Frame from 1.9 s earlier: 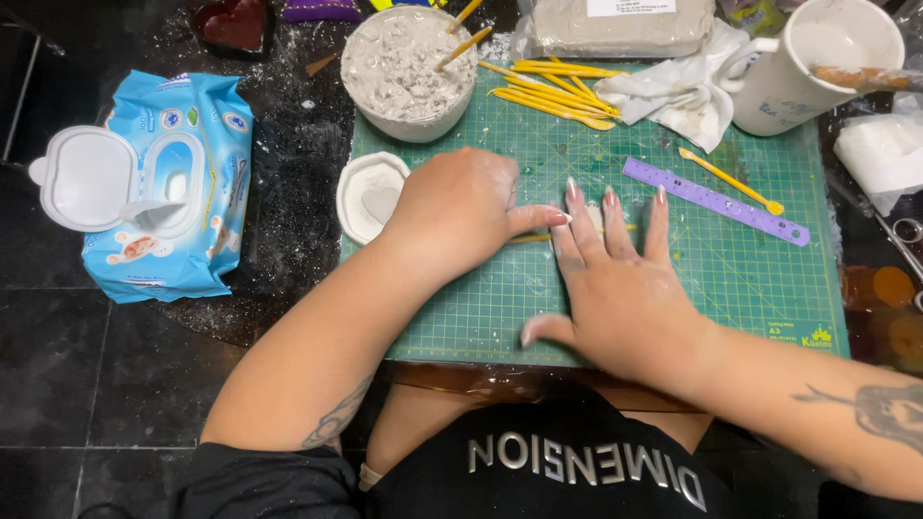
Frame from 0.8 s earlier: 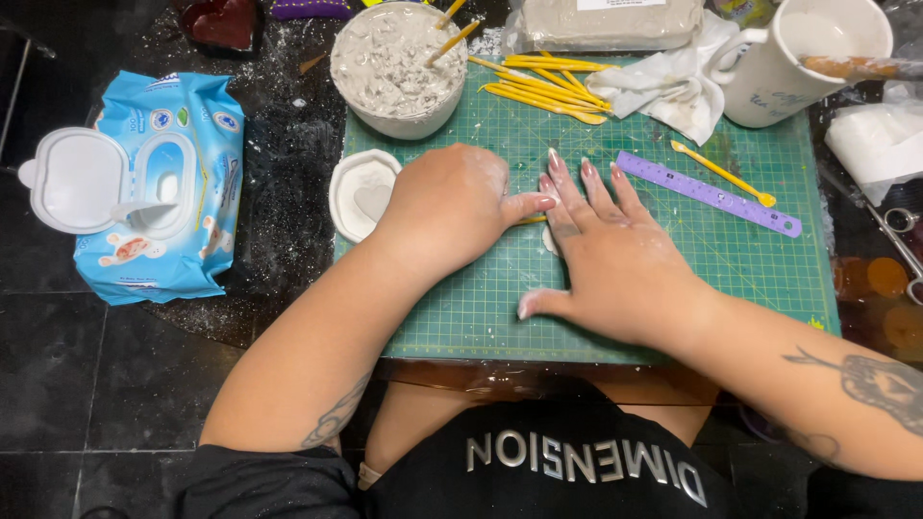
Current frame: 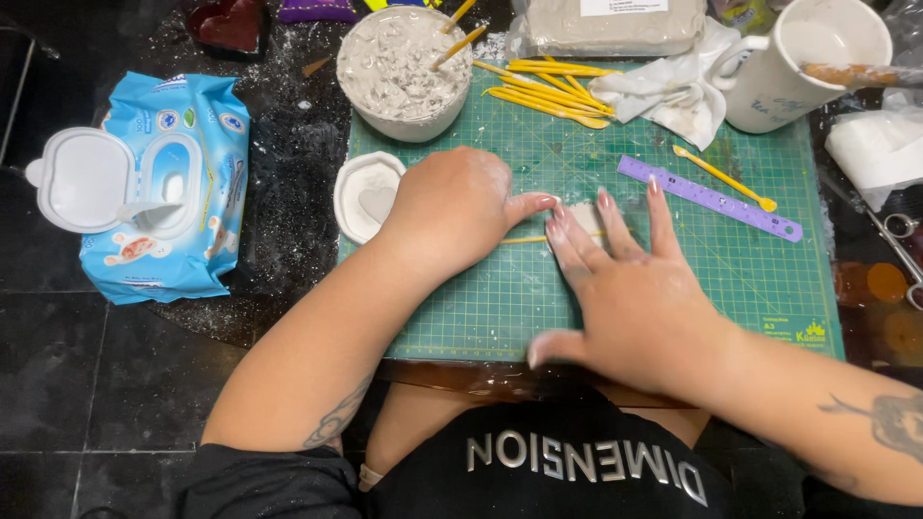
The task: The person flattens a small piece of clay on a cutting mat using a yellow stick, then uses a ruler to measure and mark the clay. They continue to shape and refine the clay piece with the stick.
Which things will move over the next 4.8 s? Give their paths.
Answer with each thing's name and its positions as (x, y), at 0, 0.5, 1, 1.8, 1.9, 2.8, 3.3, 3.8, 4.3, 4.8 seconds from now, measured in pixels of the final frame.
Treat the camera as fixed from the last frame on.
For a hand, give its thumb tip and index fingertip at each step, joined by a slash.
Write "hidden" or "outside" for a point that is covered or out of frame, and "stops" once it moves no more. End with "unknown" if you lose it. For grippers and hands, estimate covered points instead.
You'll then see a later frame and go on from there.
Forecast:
thin yellow sculpting stick: (558, 236) (566, 229) (543, 219) (580, 208) (579, 233) (553, 251) (544, 229) (548, 231) (548, 226) (572, 229)
left hand: (554, 201)/(485, 206) (547, 200)/(488, 204) (544, 210)/(486, 206) (534, 241)/(509, 222) (536, 261)/(511, 234) (561, 208)/(492, 208) (559, 195)/(494, 200) (560, 195)/(495, 198) (559, 188)/(494, 195) (556, 243)/(512, 223)
right hand: (522, 359)/(554, 222) (515, 340)/(550, 212) (518, 296)/(547, 191) (600, 299)/(641, 158) (573, 323)/(581, 185) (548, 359)/(555, 234) (533, 308)/(542, 198) (551, 320)/(546, 209) (540, 317)/(550, 202) (585, 335)/(580, 213)

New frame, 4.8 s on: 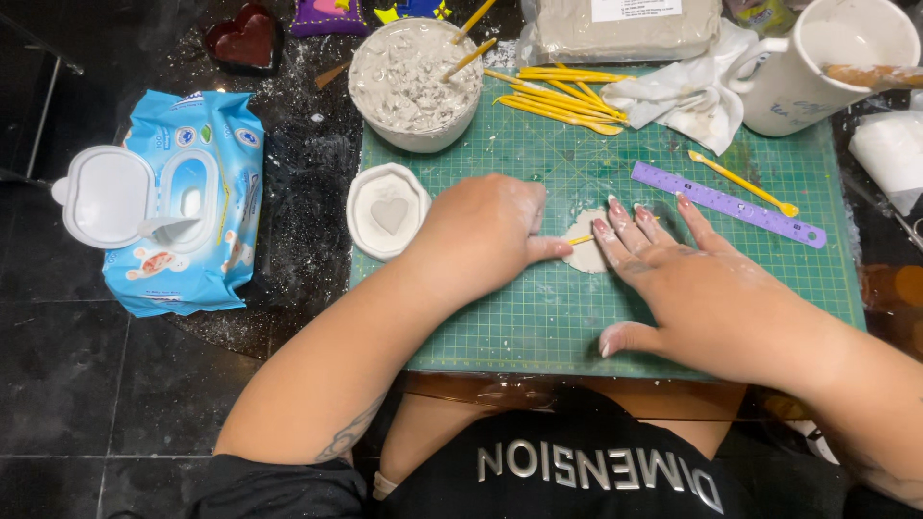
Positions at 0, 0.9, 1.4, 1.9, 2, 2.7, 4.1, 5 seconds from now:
thin yellow sculpting stick: (586, 239) (580, 228) (574, 229) (609, 194) (607, 192) (602, 186) (586, 154) (591, 168)
left hand: (569, 254)/(524, 233) (548, 246)/(524, 239) (553, 238)/(527, 237) (611, 157)/(597, 176) (610, 147)/(589, 178) (607, 124)/(583, 168) (589, 103)/(558, 150) (600, 116)/(570, 166)
right hand: (599, 346)/(593, 224) (587, 228)/(606, 213) (581, 236)/(576, 232) (611, 196)/(609, 204) (607, 193)/(607, 203) (605, 214)/(598, 213) (609, 217)/(607, 217) (600, 224)/(594, 195)

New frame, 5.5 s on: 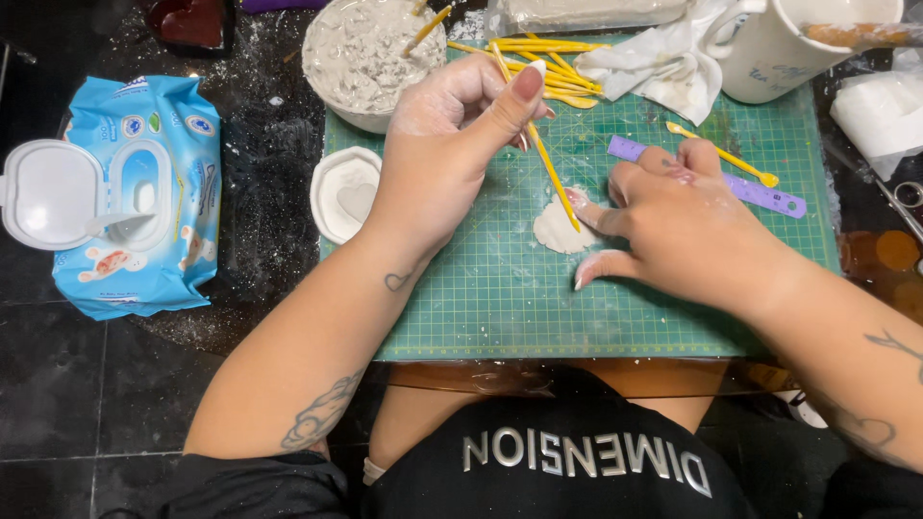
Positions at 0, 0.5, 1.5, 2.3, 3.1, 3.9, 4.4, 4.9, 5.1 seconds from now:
thin yellow sculpting stick: (535, 137) (561, 158) (566, 220) (571, 211) (567, 223) (556, 219) (572, 228) stops
left hand: (535, 76)/(512, 133) (553, 111)/(554, 149) (525, 239)/(513, 223) (532, 230)/(517, 222) (552, 203)/(496, 206) (548, 192)/(493, 203) (542, 186)/(482, 202) stops
right hand: (581, 280)/(588, 218) (624, 219)/(649, 231) (590, 254)/(565, 182) (626, 235)/(595, 152) (609, 312)/(546, 228) (582, 286)/(533, 212) (625, 304)/(550, 239) (609, 323)/(537, 239) (613, 326)/(541, 241)

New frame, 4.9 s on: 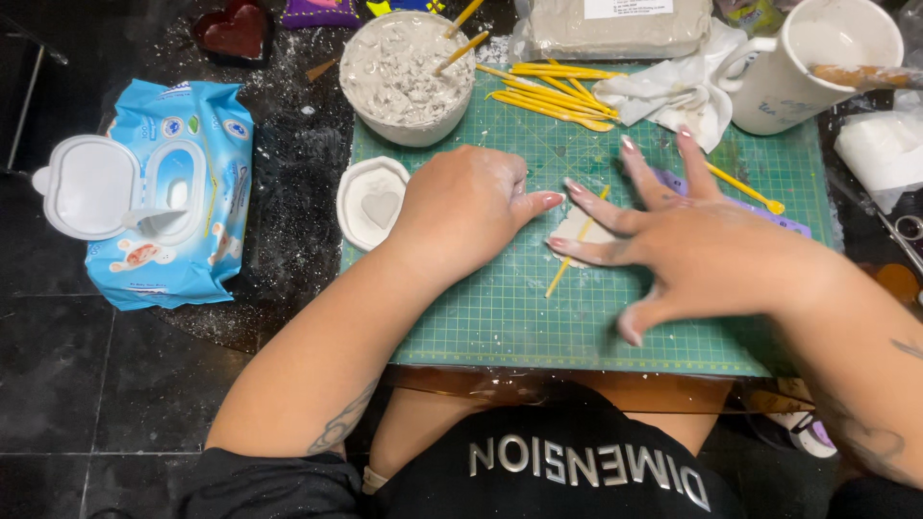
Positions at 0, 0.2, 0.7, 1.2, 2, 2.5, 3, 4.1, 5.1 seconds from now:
thin yellow sculpting stick: (578, 241) (578, 241) (587, 248) (597, 240) (587, 258) (591, 258) (586, 254) (586, 251) (600, 250)
left hand: (557, 199)/(503, 210) (554, 194)/(500, 209) (557, 202)/(503, 215) (587, 300)/(539, 268) (572, 233)/(513, 233) (559, 220)/(509, 230) (552, 215)/(507, 226) (553, 193)/(489, 216) (566, 197)/(521, 193)
right hand: (617, 334)/(552, 249) (621, 337)/(556, 251) (642, 376)/(580, 265) (656, 388)/(580, 252) (635, 416)/(564, 254) (640, 387)/(567, 270) (633, 389)/(561, 257) (632, 391)/(562, 257) (645, 372)/(584, 275)

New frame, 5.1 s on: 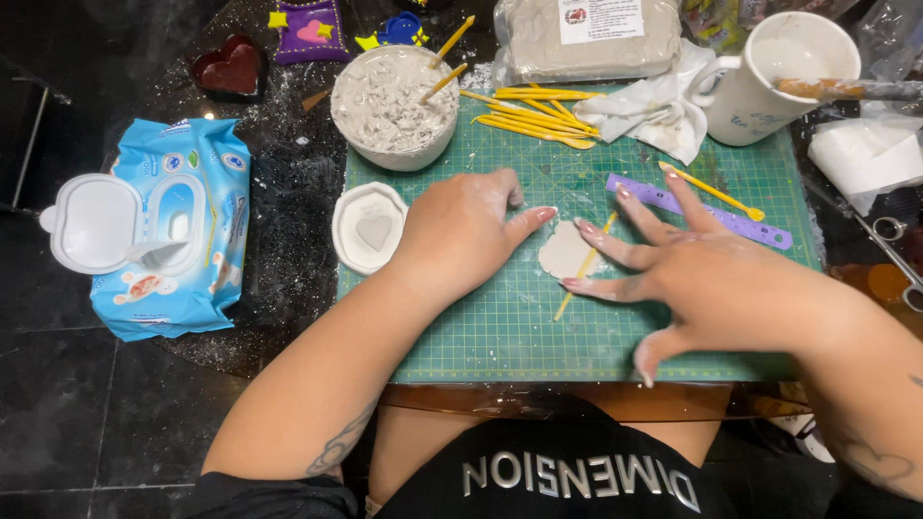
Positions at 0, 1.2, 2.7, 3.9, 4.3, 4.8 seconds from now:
thin yellow sculpting stick: (587, 264) (557, 255) (540, 244) (591, 268) (543, 261) (544, 244)
left hand: (551, 214)/(509, 212) (542, 214)/(508, 196) (541, 218)/(499, 212) (551, 305)/(519, 285) (522, 292)/(487, 266) (536, 315)/(478, 261)
right hand: (638, 381)/(572, 288) (561, 363)/(532, 238) (537, 339)/(511, 232) (637, 302)/(614, 186) (539, 396)/(556, 234) (517, 345)/(520, 226)

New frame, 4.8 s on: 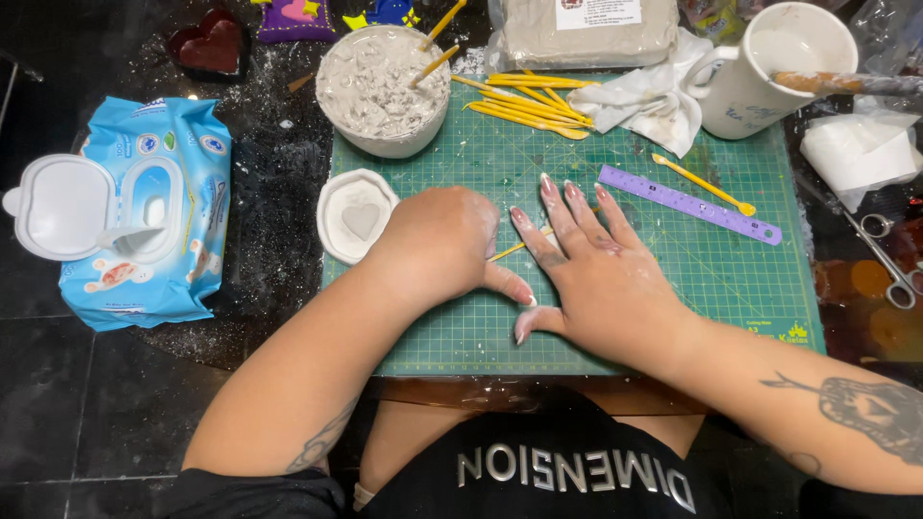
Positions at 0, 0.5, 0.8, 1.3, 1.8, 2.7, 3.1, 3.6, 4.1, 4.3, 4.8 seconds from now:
thin yellow sculpting stick: (539, 235) (562, 250) (536, 239) (544, 249) (538, 220) (575, 247) (578, 257) (579, 250) (580, 278) stops
left hand: (530, 307)/(471, 251) (524, 291)/(456, 236) (526, 288)/(458, 239) (536, 274)/(462, 243) (539, 260)/(465, 239) (523, 264)/(489, 200) (531, 282)/(506, 264) (540, 291)/(511, 273) (550, 265)/(489, 250) (557, 291)/(491, 264) (545, 316)/(520, 292)
right hand: (510, 338)/(516, 216) (526, 372)/(543, 247) (516, 331)/(534, 210) (509, 367)/(550, 236) (504, 293)/(519, 184) (528, 400)/(543, 255) (574, 316)/(613, 175) (544, 380)/(542, 243) (596, 414)/(549, 283) (587, 410)/(551, 275) (605, 402)/(569, 263)

